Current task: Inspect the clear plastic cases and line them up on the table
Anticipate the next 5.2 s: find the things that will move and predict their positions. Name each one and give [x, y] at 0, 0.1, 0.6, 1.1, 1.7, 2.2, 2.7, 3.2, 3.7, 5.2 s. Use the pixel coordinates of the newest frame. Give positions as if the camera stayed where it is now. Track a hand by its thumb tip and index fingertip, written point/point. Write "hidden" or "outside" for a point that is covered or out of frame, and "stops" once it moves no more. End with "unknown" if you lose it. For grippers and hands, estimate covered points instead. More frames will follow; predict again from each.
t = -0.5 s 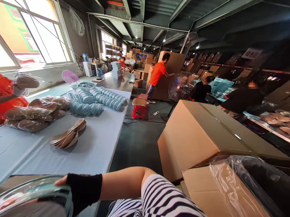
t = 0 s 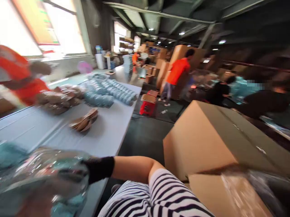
stack of clear plastic cases: hidden [24, 185] outside [10, 204] outside [36, 187] [95, 140] [99, 139] stops
stack of clear plastic cases: hidden hidden hidden hidden hidden [63, 169] [63, 169] [68, 159] [26, 202] [86, 151]

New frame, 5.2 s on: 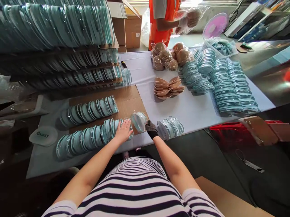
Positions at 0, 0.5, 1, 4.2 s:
stack of clear plastic cases: [139, 122] [129, 125] [139, 147] [159, 131]
left hand: [131, 131]/[130, 121] [117, 130]/[120, 111] [126, 146]/[132, 121] [135, 147]/[136, 138]
right hand: [144, 121]/[143, 122] [150, 133]/[148, 130] unknown

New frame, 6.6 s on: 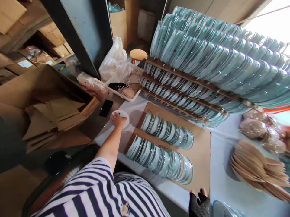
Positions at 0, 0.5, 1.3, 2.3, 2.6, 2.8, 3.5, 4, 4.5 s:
white oval Sbeauty card: [120, 118] [120, 118] [229, 213] [203, 185] [201, 182] [200, 182] hidden hidden hidden
left hand: [126, 118]/[115, 112] [115, 114]/[114, 112] [175, 152]/[178, 151] [183, 164]/[184, 162] [183, 164]/[184, 162] [183, 165]/[184, 162] [183, 166]/[186, 162] [127, 119]/[117, 112] [124, 121]/[120, 113]
right hand: [192, 187]/[200, 184] [185, 184]/[190, 179] [215, 211]/[213, 203] [185, 182]/[183, 182] [184, 180]/[181, 179] [183, 180]/[179, 179] [176, 177]/[174, 186] [179, 183]/[179, 194] [178, 187]/[177, 195]

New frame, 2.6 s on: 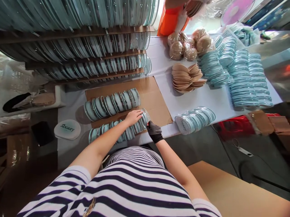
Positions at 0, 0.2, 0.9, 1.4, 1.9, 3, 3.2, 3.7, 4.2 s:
left hand: [142, 116]/[144, 113] [142, 116]/[144, 113] [142, 117]/[143, 112] [75, 124]/[57, 127] [75, 127]/[64, 125] [79, 131]/[64, 129] [79, 131]/[58, 132] [78, 131]/[54, 134] [77, 131]/[53, 135]
right hand: [148, 124]/[148, 125] [148, 125]/[147, 126] [143, 128]/[146, 134] [146, 130]/[150, 135] [147, 132]/[150, 137] [148, 135]/[150, 135] [149, 135]/[150, 135] [147, 137]/[149, 135] [148, 138]/[149, 137]

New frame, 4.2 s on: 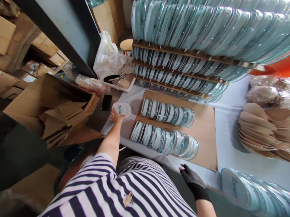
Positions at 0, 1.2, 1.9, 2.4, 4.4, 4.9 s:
white oval Sbeauty card: [121, 110] [122, 111] [149, 108] [203, 158] hidden hidden
white oval Sbeauty card: hidden hidden [123, 122] [123, 122] hidden [120, 111]
left hand: [125, 116]/[113, 108] [122, 111]/[119, 110] [142, 112]/[143, 117] [188, 136]/[186, 135] unknown
right hand: [181, 167]/[180, 165] [179, 168]/[178, 166] [169, 152]/[171, 140] [221, 171]/[209, 173] unknown

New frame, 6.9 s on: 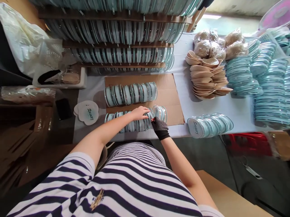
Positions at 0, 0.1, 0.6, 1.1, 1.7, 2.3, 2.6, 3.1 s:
stack of clear plastic cases: [159, 115] [159, 115] [159, 115] [159, 115] [149, 116] [182, 126] [186, 125] [187, 125]
left hand: [147, 118]/[150, 112] [147, 118]/[150, 113] [149, 118]/[149, 112] [145, 112]/[147, 109] [149, 125]/[147, 125] [176, 137]/[180, 132] [175, 135]/[177, 134] [136, 120]/[138, 114]

